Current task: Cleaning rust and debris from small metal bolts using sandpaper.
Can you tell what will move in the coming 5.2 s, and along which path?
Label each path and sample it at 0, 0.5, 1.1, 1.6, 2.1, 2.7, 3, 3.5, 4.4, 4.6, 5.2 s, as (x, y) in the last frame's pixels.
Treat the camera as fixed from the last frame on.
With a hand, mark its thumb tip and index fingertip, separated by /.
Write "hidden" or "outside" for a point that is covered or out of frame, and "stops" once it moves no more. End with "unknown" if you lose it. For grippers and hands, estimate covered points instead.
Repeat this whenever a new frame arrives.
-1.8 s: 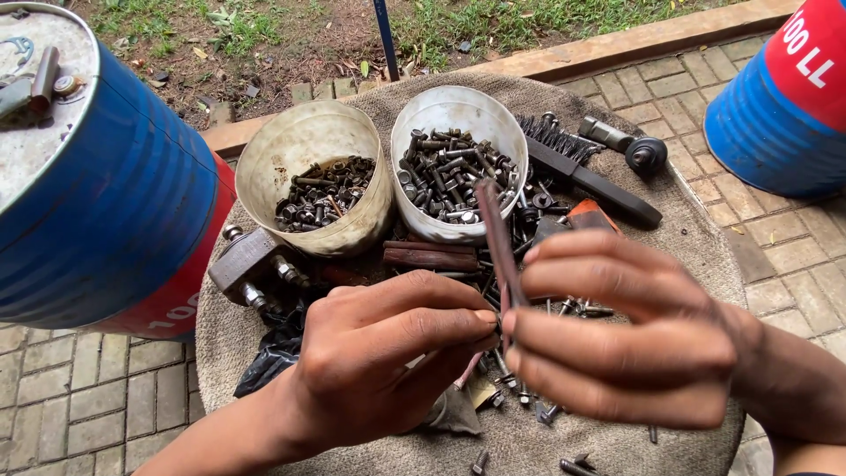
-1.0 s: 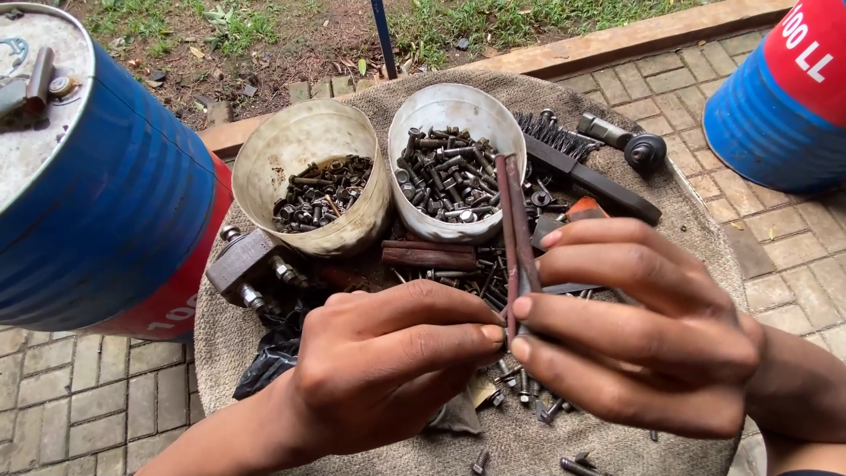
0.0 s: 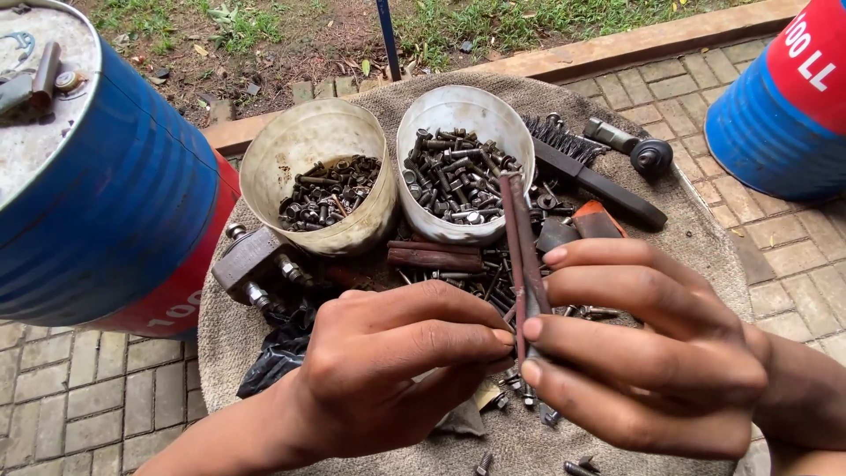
folded reddish-brown sandpaper: (524, 262) (528, 257) (514, 262) (538, 279) (530, 280) (522, 290) (555, 265) (532, 285) (532, 294) (530, 292) (545, 272)
small metal bolt: (513, 342) (515, 341) (514, 347) (523, 351) (519, 351) (518, 349) (516, 353) (523, 350) (517, 365) stops
left hand: (499, 363)/(508, 345) (499, 363)/(509, 344) (495, 365)/(506, 346) (486, 368)/(510, 358) (467, 375)/(516, 361) (467, 375)/(511, 356) (491, 378)/(499, 358) (496, 373)/(508, 354) (490, 402)/(505, 385) (478, 403)/(506, 375) (476, 403)/(501, 385)
right hand: (552, 382)/(532, 373) (549, 378)/(531, 364) (530, 377)/(527, 368) (616, 397)/(564, 377) (567, 397)/(531, 397) (551, 399)/(531, 404) (618, 393)/(588, 344) (585, 402)/(558, 382) (547, 388)/(533, 396) (555, 383)/(538, 391) (577, 366)/(544, 357)

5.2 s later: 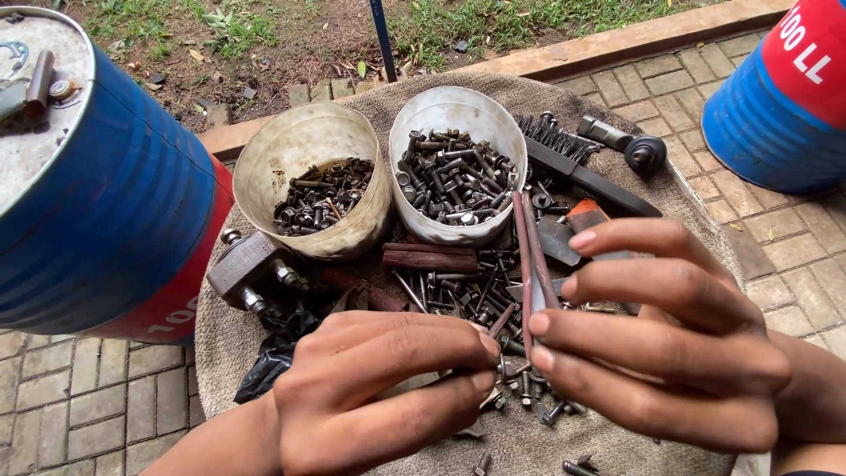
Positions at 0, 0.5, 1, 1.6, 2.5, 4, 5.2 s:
folded reddish-brown sandpaper: (533, 275) (513, 296) (517, 292) (532, 239) (533, 289) (523, 407) (521, 404)
small metal bolt: (500, 366) (499, 363) (503, 364) (503, 373) (512, 379) (497, 343) (496, 344)
left hand: (463, 408)/(490, 389) (475, 399)/(477, 386) (480, 401)/(477, 393) (482, 414)/(493, 404) (488, 419)/(490, 415) (477, 393)/(486, 372) (479, 397)/(485, 381)
right hand: (565, 368)/(533, 360) (526, 385)/(520, 398) (519, 385)/(516, 384) (527, 311)/(512, 300) (543, 388)/(517, 369) (511, 363)/(524, 352) (511, 349)/(525, 346)

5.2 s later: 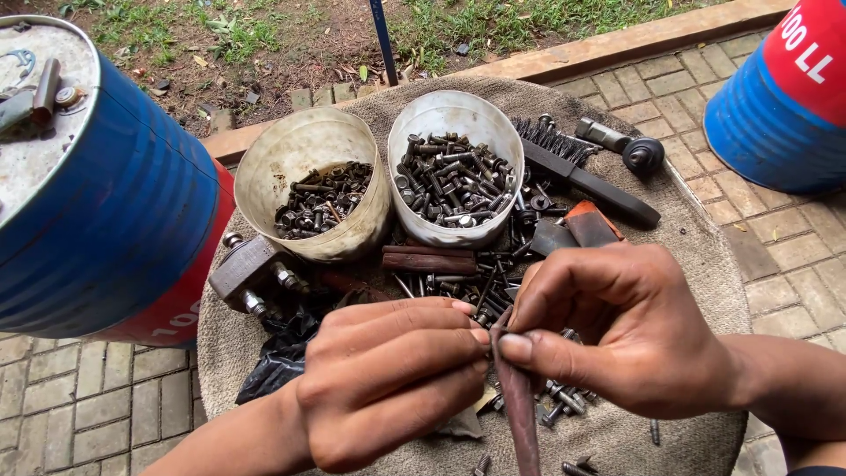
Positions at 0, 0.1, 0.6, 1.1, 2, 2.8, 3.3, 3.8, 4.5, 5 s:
folded reddish-brown sandpaper: (517, 401) (514, 397) (517, 391) (503, 378) (529, 375) (547, 365) (555, 368) (560, 383) (553, 366) (551, 383)
small metal bolt: (490, 341) (489, 339) (480, 339) (492, 340) (489, 319) (486, 309) (489, 308) (492, 308) (487, 312) (495, 316)
left hand: (474, 393)/(480, 378) (469, 388)/(479, 364) (466, 383)/(474, 354) (459, 383)/(484, 359) (477, 358)/(484, 331) (468, 349)/(474, 320) (474, 346)/(479, 323) (474, 354)/(486, 328) (479, 350)/(478, 327) (487, 355)/(491, 333)
right hand: (508, 347)/(521, 343) (509, 345)/(519, 338) (513, 358)/(508, 333) (513, 366)/(507, 346) (521, 330)/(504, 316) (511, 333)/(506, 314) (508, 324)/(510, 302) (501, 323)/(511, 314) (514, 322)/(513, 306) (503, 315)/(515, 312)

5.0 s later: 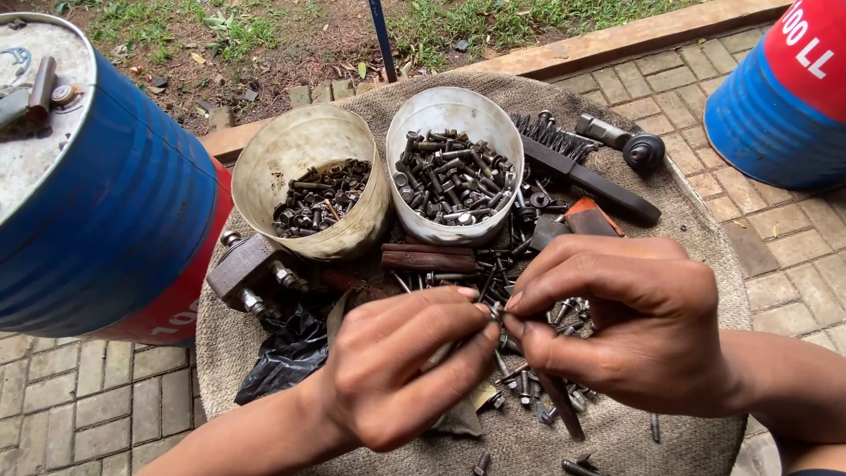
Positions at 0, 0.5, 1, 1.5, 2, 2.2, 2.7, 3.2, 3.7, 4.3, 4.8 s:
folded reddish-brown sandpaper: (551, 381) (550, 391) (545, 384) (543, 388) (537, 391) (534, 391) (530, 388) (525, 392) (518, 397) (528, 307) (523, 293)
small metal bolt: (494, 313) (497, 317) (498, 315) (498, 315) (495, 312) (495, 312) (487, 328) (491, 326) (486, 325) (501, 344) (480, 262)
left hand: (487, 353)/(491, 331) (487, 357)/(492, 334) (498, 359)/(499, 337) (495, 361)/(495, 334) (489, 358)/(489, 327) (490, 361)/(491, 333) (474, 372)/(475, 341) (482, 371)/(479, 351) (476, 376)/(463, 368) (482, 372)/(488, 348) (473, 280)/(463, 280)
right hand: (502, 312)/(515, 310) (504, 321)/(517, 322) (503, 317)/(518, 312) (502, 326)/(521, 317) (498, 335)/(520, 322) (500, 333)/(518, 321) (506, 336)/(531, 326) (503, 327)/(521, 324) (491, 325)/(512, 330) (504, 273)/(515, 256) (518, 275)/(507, 246)

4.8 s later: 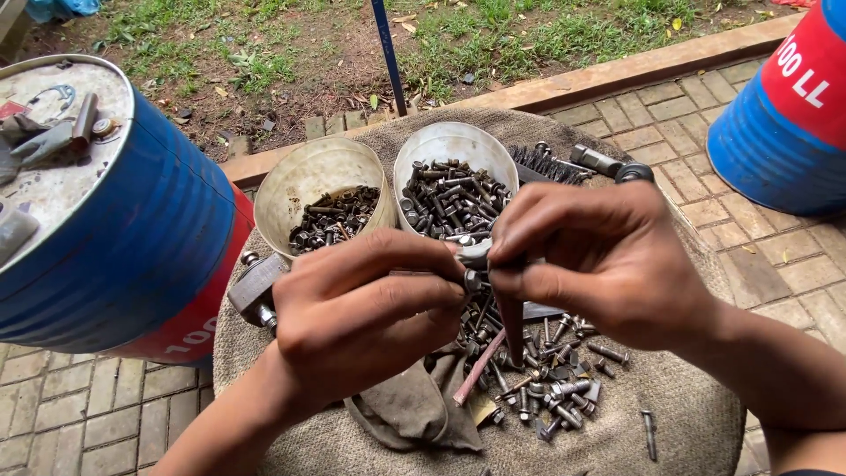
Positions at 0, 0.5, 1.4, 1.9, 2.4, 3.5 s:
folded reddish-brown sandpaper: (510, 307) (494, 327) (497, 334) (504, 347) stops
small metal bolt: (471, 279) (451, 292) (460, 290) (467, 289) (464, 282) (473, 282)
left hand: (464, 294)/(456, 295) (445, 284)/(441, 291) (462, 306)/(444, 319) (466, 332)/(450, 327) (460, 316)/(438, 319) (466, 329)/(450, 327)
right hand: (505, 291)/(496, 266) (478, 314)/(484, 296) (468, 299)/(482, 291) (474, 304)/(486, 293) (475, 299)/(480, 282) (484, 289)/(489, 282)

